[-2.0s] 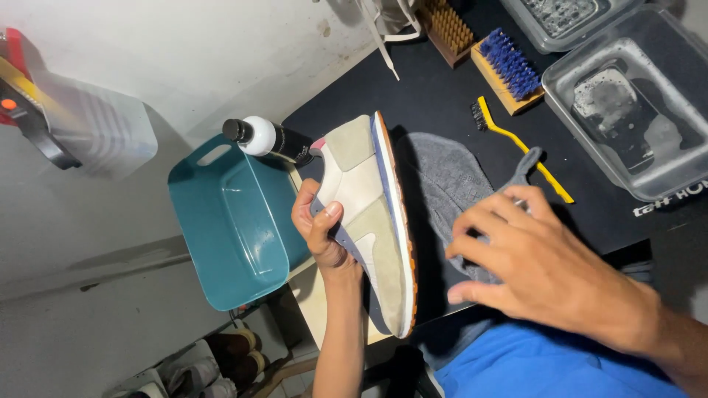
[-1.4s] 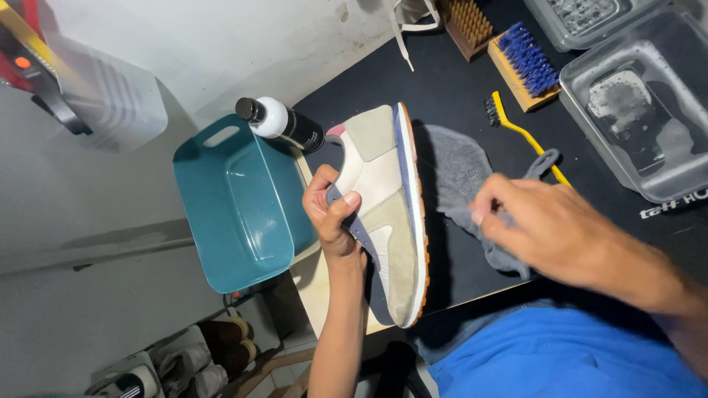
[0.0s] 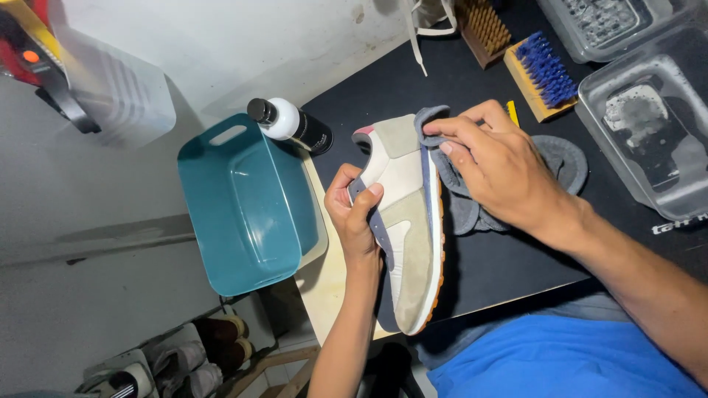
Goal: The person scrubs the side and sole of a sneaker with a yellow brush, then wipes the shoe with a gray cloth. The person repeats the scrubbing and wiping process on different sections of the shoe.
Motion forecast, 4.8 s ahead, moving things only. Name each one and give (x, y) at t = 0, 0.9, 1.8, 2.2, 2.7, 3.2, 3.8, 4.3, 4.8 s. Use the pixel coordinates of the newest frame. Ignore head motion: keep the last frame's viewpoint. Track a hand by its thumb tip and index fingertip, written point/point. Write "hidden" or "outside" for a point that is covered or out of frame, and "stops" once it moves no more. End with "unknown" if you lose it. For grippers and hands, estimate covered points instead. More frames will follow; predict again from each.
beige and white sneaker: (400, 216) (403, 219) (400, 179) (398, 176) (396, 185) (396, 188) (391, 186) (386, 187) (384, 183)
gray cloth: (487, 205) (496, 201) (462, 133) (463, 150) (461, 172) (439, 131) (479, 205) (486, 240) (521, 220)
left hand: (378, 185)/(366, 190) (379, 189)/(368, 193) (366, 146)/(361, 154) (370, 138)/(369, 147) (369, 139)/(373, 152) (364, 147)/(372, 154) (359, 148)/(366, 159) (351, 158)/(359, 164) (344, 156)/(352, 155)
right hand: (449, 142)/(431, 130) (481, 202)/(461, 188) (434, 68)/(432, 13) (422, 83)/(411, 40) (425, 96)/(407, 56) (450, 170)/(421, 138) (447, 288)/(426, 261) (448, 336)/(413, 313) (573, 206)/(539, 190)

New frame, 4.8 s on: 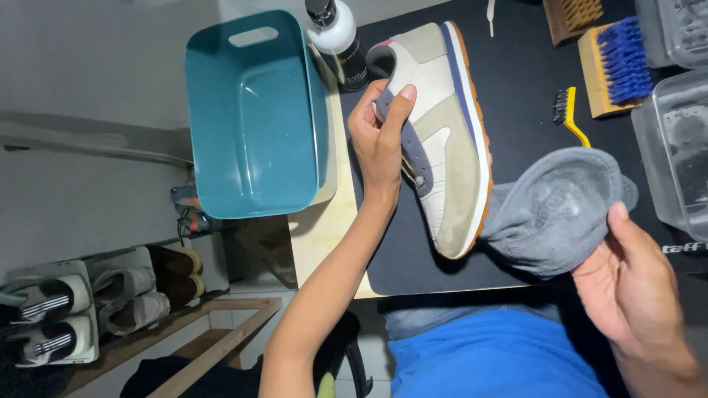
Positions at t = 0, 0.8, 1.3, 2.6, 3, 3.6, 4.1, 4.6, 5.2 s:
beige and white sneaker: (439, 135) (434, 132) (429, 128) (430, 141) (454, 141) (446, 139) (437, 140) stops
gray cloth: (553, 212) (512, 198) (503, 220) (604, 67) (530, 63) (483, 60) (532, 133) (516, 177) (516, 213)
left hand: (408, 90)/(410, 94) (401, 91)/(405, 104) (392, 97)/(400, 104) (400, 105)/(403, 107) (443, 81)/(434, 85) (434, 77)/(428, 97) (415, 89)/(415, 102) (407, 94)/(413, 99) (405, 97)/(409, 89)
right hand: (616, 208)/(580, 187) (492, 240)/(518, 263) (455, 291)/(461, 299) (698, 17)/outside (528, 21)/outside (492, 101)/(497, 99) (516, 206)/(498, 158) (487, 288)/(485, 302) (502, 328)/(450, 301)

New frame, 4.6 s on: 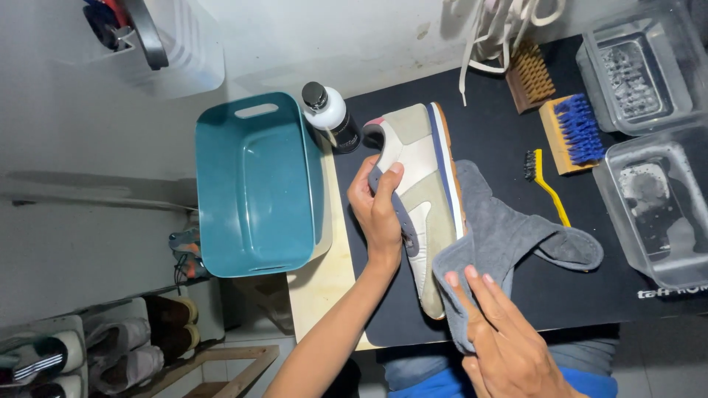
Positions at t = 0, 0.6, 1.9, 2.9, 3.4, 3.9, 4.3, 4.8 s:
beige and white sneaker: (421, 201) (422, 203) (448, 222) (452, 221) (450, 222) (453, 226) (457, 231) (459, 232)
gray cloth: (494, 241) (502, 263) (525, 281) stops
yellow-handled brush: (550, 190) (550, 190) (667, 184) (701, 197) outside (594, 210) (690, 199) outside
left hand: (396, 166)/(402, 168) (394, 168)/(398, 159) (436, 185)/(435, 178) (441, 181)/(441, 177) (439, 182)/(439, 177) (440, 191)/(446, 181) (448, 194)/(454, 184) (449, 193)/(452, 185)
right hand: (479, 343)/(479, 356) (501, 378)/(449, 351) (644, 182)/(633, 171) outside/(699, 187) outside/(697, 186) (607, 223)/(585, 193) (689, 210)/(682, 170) outside

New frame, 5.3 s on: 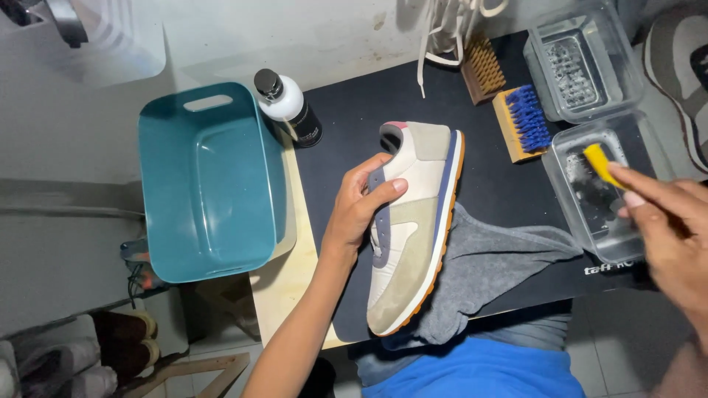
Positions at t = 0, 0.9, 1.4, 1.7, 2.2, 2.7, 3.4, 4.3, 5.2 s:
yellow-handled brush: (611, 177) (469, 186) (466, 190) (483, 137) (484, 108) (474, 123) (463, 176) (477, 161) (502, 132)
right hand: (633, 199)/(617, 165) (499, 202)/(475, 182) (500, 203)/(472, 189) (498, 143)/(488, 126) (484, 109)/(468, 119) (471, 133)/(457, 135) (456, 212)/(438, 223) (466, 182)/(451, 187) (487, 134)/(476, 123)

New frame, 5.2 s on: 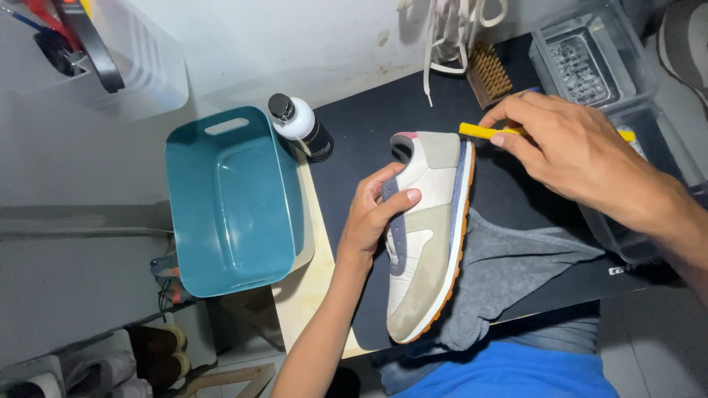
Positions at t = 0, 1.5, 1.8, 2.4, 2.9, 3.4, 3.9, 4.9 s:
yellow-handled brush: (514, 134) (483, 175) (657, 142) (637, 179) (655, 173) (664, 163) (644, 183) (492, 153)
right hand: (499, 137)/(487, 126) (503, 187)/(494, 186) (644, 156)/(633, 122) (639, 185)/(630, 167) (668, 188)/(649, 145) (677, 174)/(705, 115) (658, 189)/(639, 159) (473, 173)/(478, 176)

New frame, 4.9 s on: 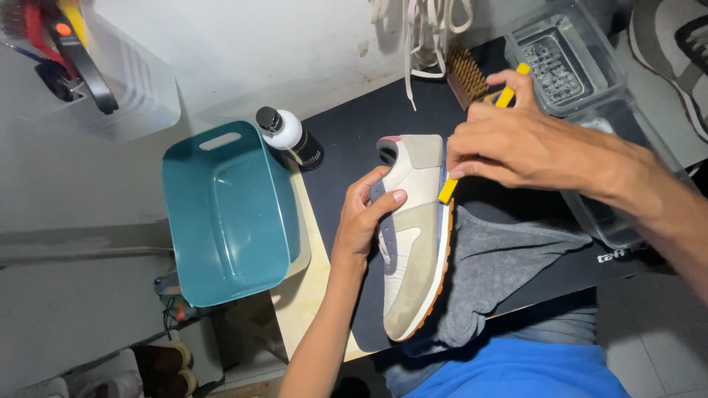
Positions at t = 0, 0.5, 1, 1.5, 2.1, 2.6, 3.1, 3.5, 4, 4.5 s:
yellow-handled brush: (470, 149) (470, 105) (459, 129) (452, 151) (457, 184) (462, 161) (479, 122) (489, 115) (469, 138) (463, 142)
right hand: (454, 170)/(460, 173) (460, 123)/(458, 124) (454, 156)/(449, 154) (446, 181)/(441, 181) (454, 189)/(448, 193) (460, 175)/(453, 173) (462, 142)/(464, 137) (467, 127)/(469, 127) (483, 135)/(466, 129) (477, 147)/(470, 143)

